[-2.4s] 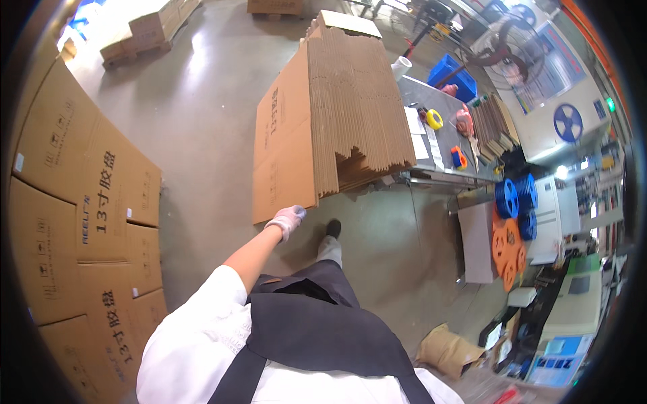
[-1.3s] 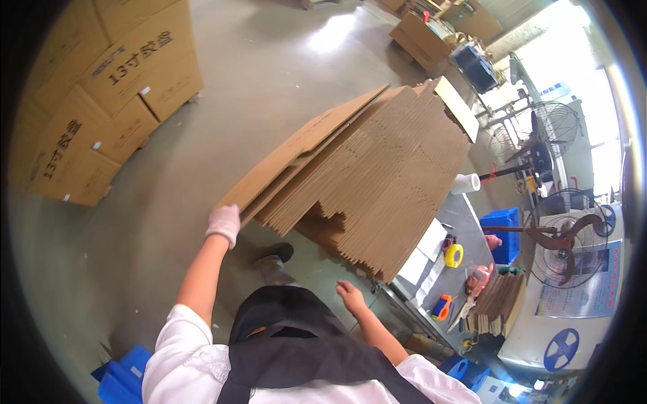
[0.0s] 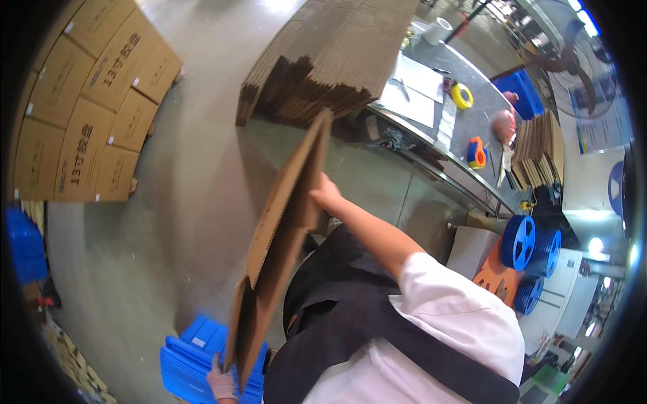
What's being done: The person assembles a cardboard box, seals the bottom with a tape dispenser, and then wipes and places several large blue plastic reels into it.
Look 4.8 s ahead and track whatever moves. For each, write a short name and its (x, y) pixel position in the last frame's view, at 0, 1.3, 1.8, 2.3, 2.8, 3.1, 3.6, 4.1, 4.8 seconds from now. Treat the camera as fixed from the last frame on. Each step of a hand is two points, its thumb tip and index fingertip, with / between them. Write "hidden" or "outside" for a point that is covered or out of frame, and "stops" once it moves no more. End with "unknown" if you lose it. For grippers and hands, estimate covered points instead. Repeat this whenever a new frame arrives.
brown cardboard box: (275, 247) (376, 217) (386, 210) (390, 192) (376, 200) (376, 204) (370, 197) (370, 199) (374, 203)
blue and orange tape dispenser: (476, 153) (476, 153) (483, 154) (453, 124) (416, 191) (415, 185) (388, 201) (382, 199) (380, 201)
left hand: (232, 367)/(219, 356) (364, 221)/(350, 217) (345, 236)/(334, 228) (355, 174)/(344, 162) (329, 174)/(324, 170) (334, 174)/(328, 171) (338, 176)/(326, 171) (332, 171)/(332, 176) (338, 168)/(331, 160)
right hand: (312, 193)/(319, 171) (468, 200)/(467, 198) (477, 162)/(481, 163) (456, 132)/(457, 128) (415, 214)/(425, 206) (426, 200)/(427, 198) (408, 197)/(403, 208) (396, 209)/(399, 208) (388, 208)/(394, 208)

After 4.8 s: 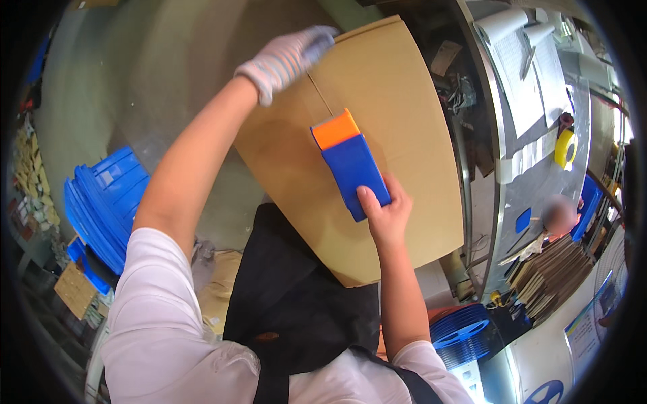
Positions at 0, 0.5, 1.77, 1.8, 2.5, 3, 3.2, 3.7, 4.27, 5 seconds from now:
brown cardboard box: (349, 151) (360, 170) (379, 159) (378, 159) (371, 153) (359, 149) (355, 149) (352, 142) (348, 80) (363, 109)
blue and orange tape dispenser: (350, 165) (400, 263) (395, 253) (399, 256) (530, 201) stops
left hand: (329, 50)/(331, 32) (326, 65)/(334, 29) (389, 247)/(408, 245) (389, 247)/(409, 246) (349, 47)/(367, 24) (355, 38)/(371, 16) (359, 37)/(375, 13) (362, 29)/(369, 8) (279, 3)/outside (233, 56)/(221, 23)
right hand: (357, 186)/(371, 190) (397, 280)/(409, 280) (391, 253)/(388, 261) (396, 257)/(391, 265) (463, 240)/(470, 236) (356, 256)/(351, 257) (351, 264)/(343, 267) (291, 333)/(286, 332) (241, 348)/(241, 349) (330, 279)/(343, 273)

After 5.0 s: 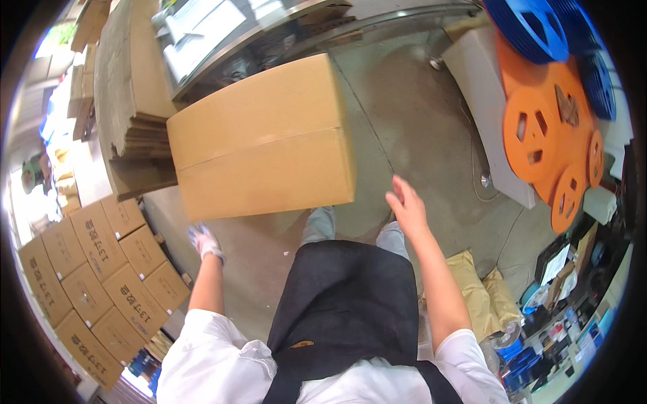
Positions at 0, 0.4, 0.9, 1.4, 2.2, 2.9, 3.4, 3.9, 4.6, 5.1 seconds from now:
brown cardboard box: (263, 141) (260, 146) (281, 176) (359, 243) (388, 157) (352, 91) (349, 91) (352, 86) (360, 81) (337, 38)
stack of blue plastic reels: (528, 25) (528, 25) (528, 25) (528, 25) (528, 25) (528, 25) (528, 25) (528, 25) (526, 20) (526, 92)
left hand: (202, 222)/(189, 224) (174, 152)/(183, 155) (183, 185)/(204, 180) (178, 254)/(202, 243) (264, 66)/(294, 72) (313, 185)/(301, 177) (282, 121)/(279, 121) (290, 117)/(256, 120) (402, 201)/(361, 178) (334, 145)/(296, 132)
right hand: (388, 196)/(395, 178) (335, 116)/(349, 114) (390, 155)/(386, 150) (523, 359)/(523, 321) (428, 262)/(409, 254) (426, 181)/(407, 176) (437, 131)/(439, 117) (459, 116)/(463, 84) (513, 43)/(513, 34) unknown

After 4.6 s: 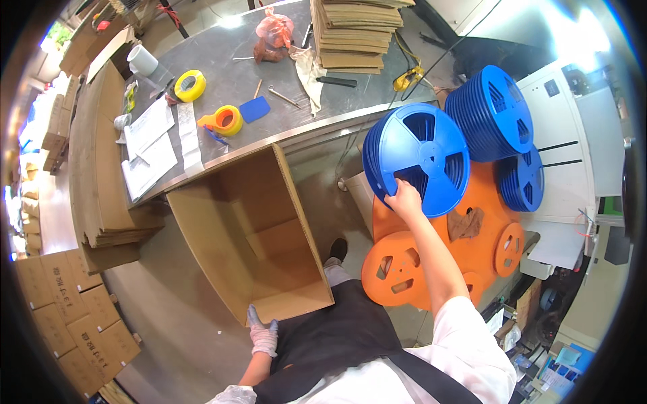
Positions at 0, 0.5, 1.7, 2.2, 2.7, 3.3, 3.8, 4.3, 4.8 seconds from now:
brown cardboard box: (253, 234) (212, 246) (209, 293) stops
stack of blue plastic reels: (417, 160) (311, 304) (322, 328) (387, 299) (368, 303) (317, 342) (322, 338) (378, 307) (384, 289)
left hand: (276, 323)/(248, 306) (210, 311)/(196, 295) (261, 354)/(269, 348) (201, 356)/(209, 347) (177, 357)/(169, 344) (251, 354)/(243, 357) (253, 370)/(249, 361) (179, 356)/(180, 347) (211, 349)/(200, 345)
right hand: (388, 195)/(394, 182) (412, 346)/(392, 335) (425, 345)/(383, 344) (458, 335)/(425, 341) (467, 355)/(437, 356) (453, 376)/(412, 385) (420, 323)/(363, 309) (415, 313)/(401, 310) (489, 355)/(456, 346)

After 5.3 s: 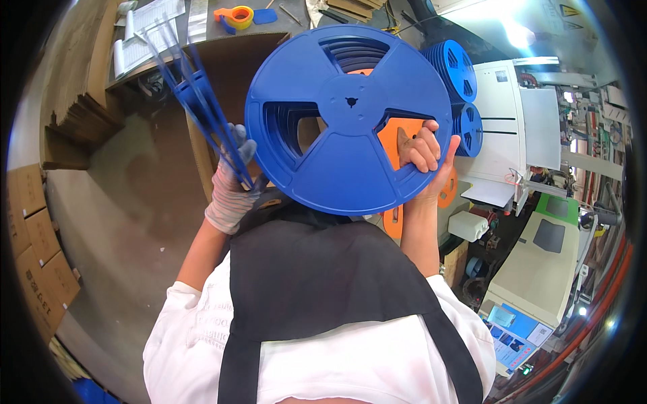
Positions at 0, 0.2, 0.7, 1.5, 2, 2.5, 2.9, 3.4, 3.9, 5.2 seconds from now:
stack of blue plastic reels: (349, 119) (355, 126) (352, 132) (234, 128) (203, 142) (208, 109) (259, 122) (231, 135) (222, 133) (204, 150)
left hand: (264, 169)/(252, 143) (272, 179)/(274, 156) (277, 173)/(280, 159) (185, 159)/(196, 149) (228, 171)/(221, 157) (264, 188)/(262, 162) (275, 185)/(272, 163) (175, 172)/(188, 171) (170, 172)/(185, 168) (223, 158)/(222, 145)
right hand: (460, 135)/(438, 128) (456, 136)/(429, 128) (429, 107)/(395, 103) (432, 140)/(415, 131) (451, 148)/(432, 125) (432, 118)/(406, 103) (396, 83)/(369, 80) (411, 144)/(399, 143) (431, 138)/(412, 128) (414, 131)/(386, 118)

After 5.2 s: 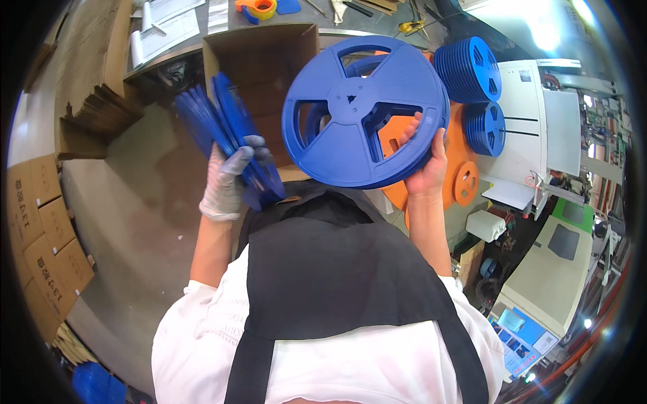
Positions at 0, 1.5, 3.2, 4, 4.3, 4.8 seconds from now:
stack of blue plastic reels: (231, 141) (230, 125) (291, 97) (289, 108) (283, 103) hidden
single blue plastic reel: hidden (396, 118) (409, 145) (403, 151) (413, 156) (437, 179)
left hand: (251, 150)/(249, 137) (169, 170)/(177, 166) (298, 108)/(294, 94) (289, 125)/(276, 123) (291, 122)/(281, 121) (362, 102)/(360, 88)
right hand: (445, 129)/(418, 114) (468, 149)/(447, 131) (471, 172)/(456, 154) (451, 165)/(436, 159) (455, 174)/(442, 166) (468, 212)/(458, 199)

